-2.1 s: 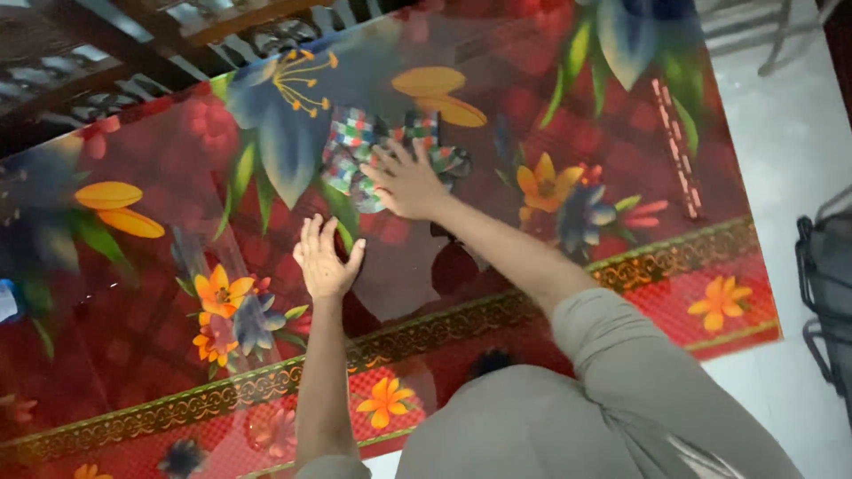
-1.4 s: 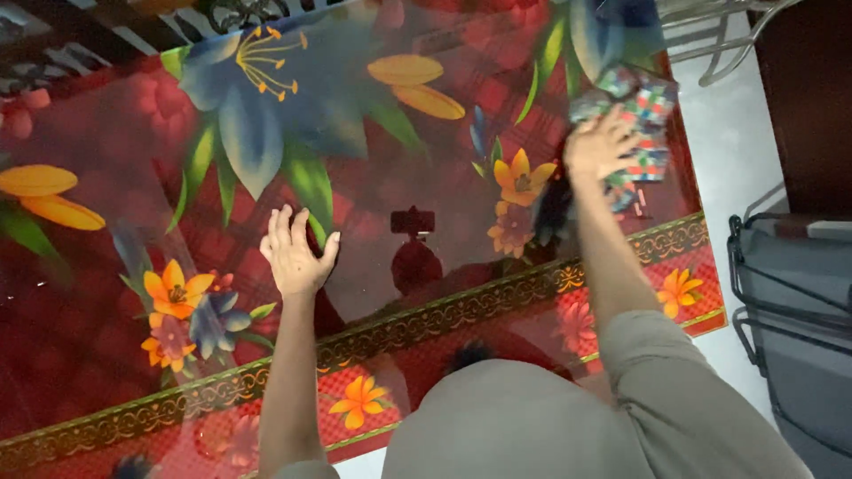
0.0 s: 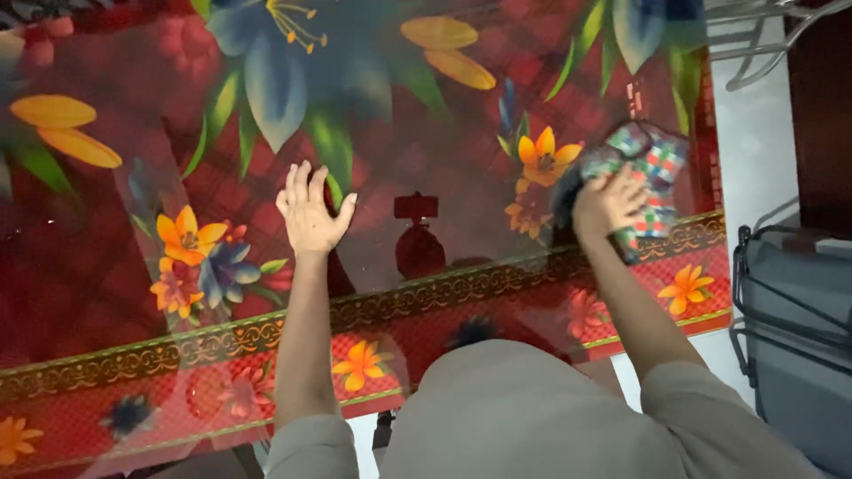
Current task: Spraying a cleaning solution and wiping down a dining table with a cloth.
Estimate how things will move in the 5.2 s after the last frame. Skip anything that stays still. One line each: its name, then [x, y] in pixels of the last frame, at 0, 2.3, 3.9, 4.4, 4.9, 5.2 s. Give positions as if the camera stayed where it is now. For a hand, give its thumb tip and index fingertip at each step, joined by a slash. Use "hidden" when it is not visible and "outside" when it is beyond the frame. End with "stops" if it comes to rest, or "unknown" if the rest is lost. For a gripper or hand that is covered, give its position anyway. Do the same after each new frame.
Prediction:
multicolored checkered cloth: [631, 180] [609, 189] [704, 222] [499, 267] [699, 247] [758, 285]
left hand: [354, 197]/[324, 170] [362, 177]/[337, 148] [374, 171]/[350, 145] [371, 168]/[351, 140] [384, 165]/[361, 135] [379, 167]/[356, 143]
right hand: [605, 173]/[624, 163] [594, 183]/[602, 186] [689, 208]/[705, 198] [473, 286]/[479, 269] [670, 263]/[682, 249] [731, 263]/[762, 253]

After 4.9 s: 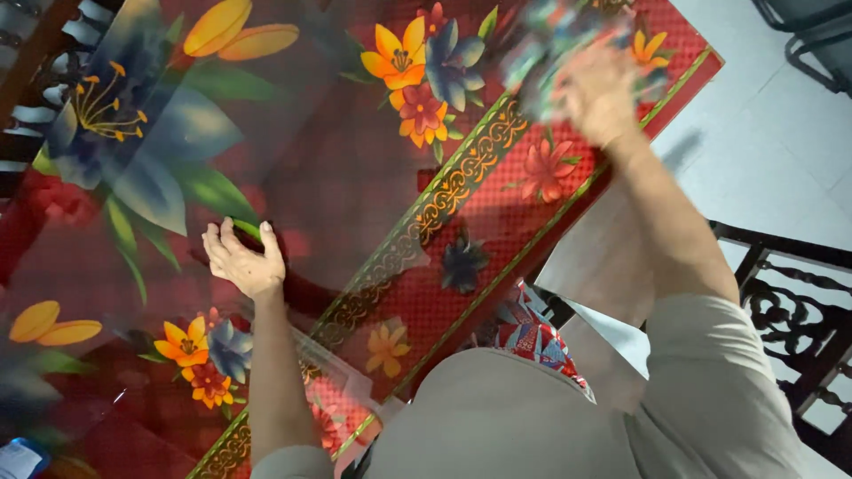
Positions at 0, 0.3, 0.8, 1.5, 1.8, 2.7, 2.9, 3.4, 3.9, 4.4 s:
multicolored checkered cloth: [575, 56] [647, 45] [466, 221] [643, 50] [634, 35] [442, 72] [470, 10] [321, 201] [394, 115] [359, 13]
left hand: [268, 223]/[228, 218] [265, 228]/[231, 226] [266, 225]/[230, 224] [263, 222]/[227, 218] [262, 215]/[227, 214] [258, 274]/[226, 270] [260, 267]/[227, 264] [264, 273]/[235, 276] [262, 280]/[234, 284] [266, 274]/[241, 277]
right hand: [564, 90]/[563, 70] [611, 46]/[629, 14] [461, 257]/[459, 233] [628, 65]/[645, 34] [602, 49]/[625, 17] [452, 105]/[444, 83] [450, 21]/outside [340, 234]/[317, 214] [414, 140]/[398, 117] [347, 40]/[353, 8]

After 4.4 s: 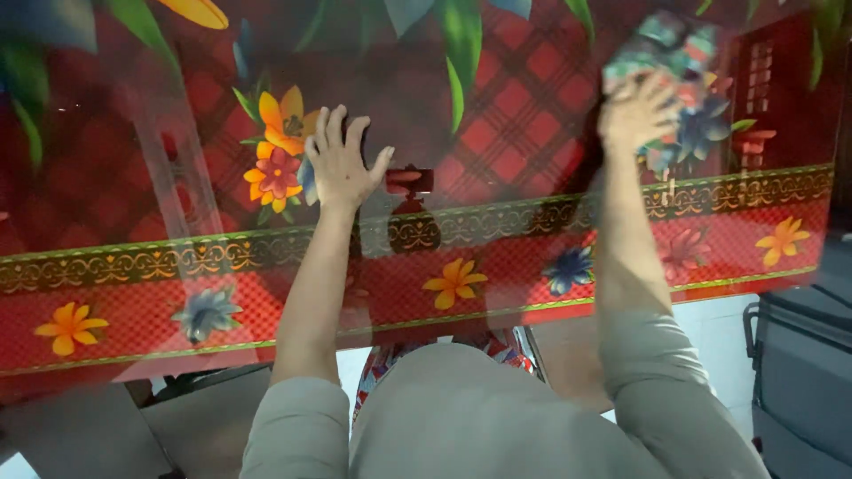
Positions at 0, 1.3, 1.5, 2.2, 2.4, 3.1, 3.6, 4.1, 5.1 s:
multicolored checkered cloth: [662, 77] [665, 22] outside [529, 97] [674, 10] [330, 7] [533, 89] outside [634, 50]
left hand: [389, 146]/[365, 121] [392, 162]/[367, 134] [391, 166]/[366, 137] [383, 171]/[359, 143] [383, 168]/[358, 141] [391, 172]/[368, 145] [392, 170]/[368, 141] [397, 163]/[371, 137] [400, 170]/[377, 143]
right hand: [629, 78]/[661, 68] [640, 30]/[674, 13] outside [541, 127]/[536, 101] [661, 35]/outside [340, 56]/[330, 7] [543, 124]/[543, 108] outside [622, 87]/[630, 56]

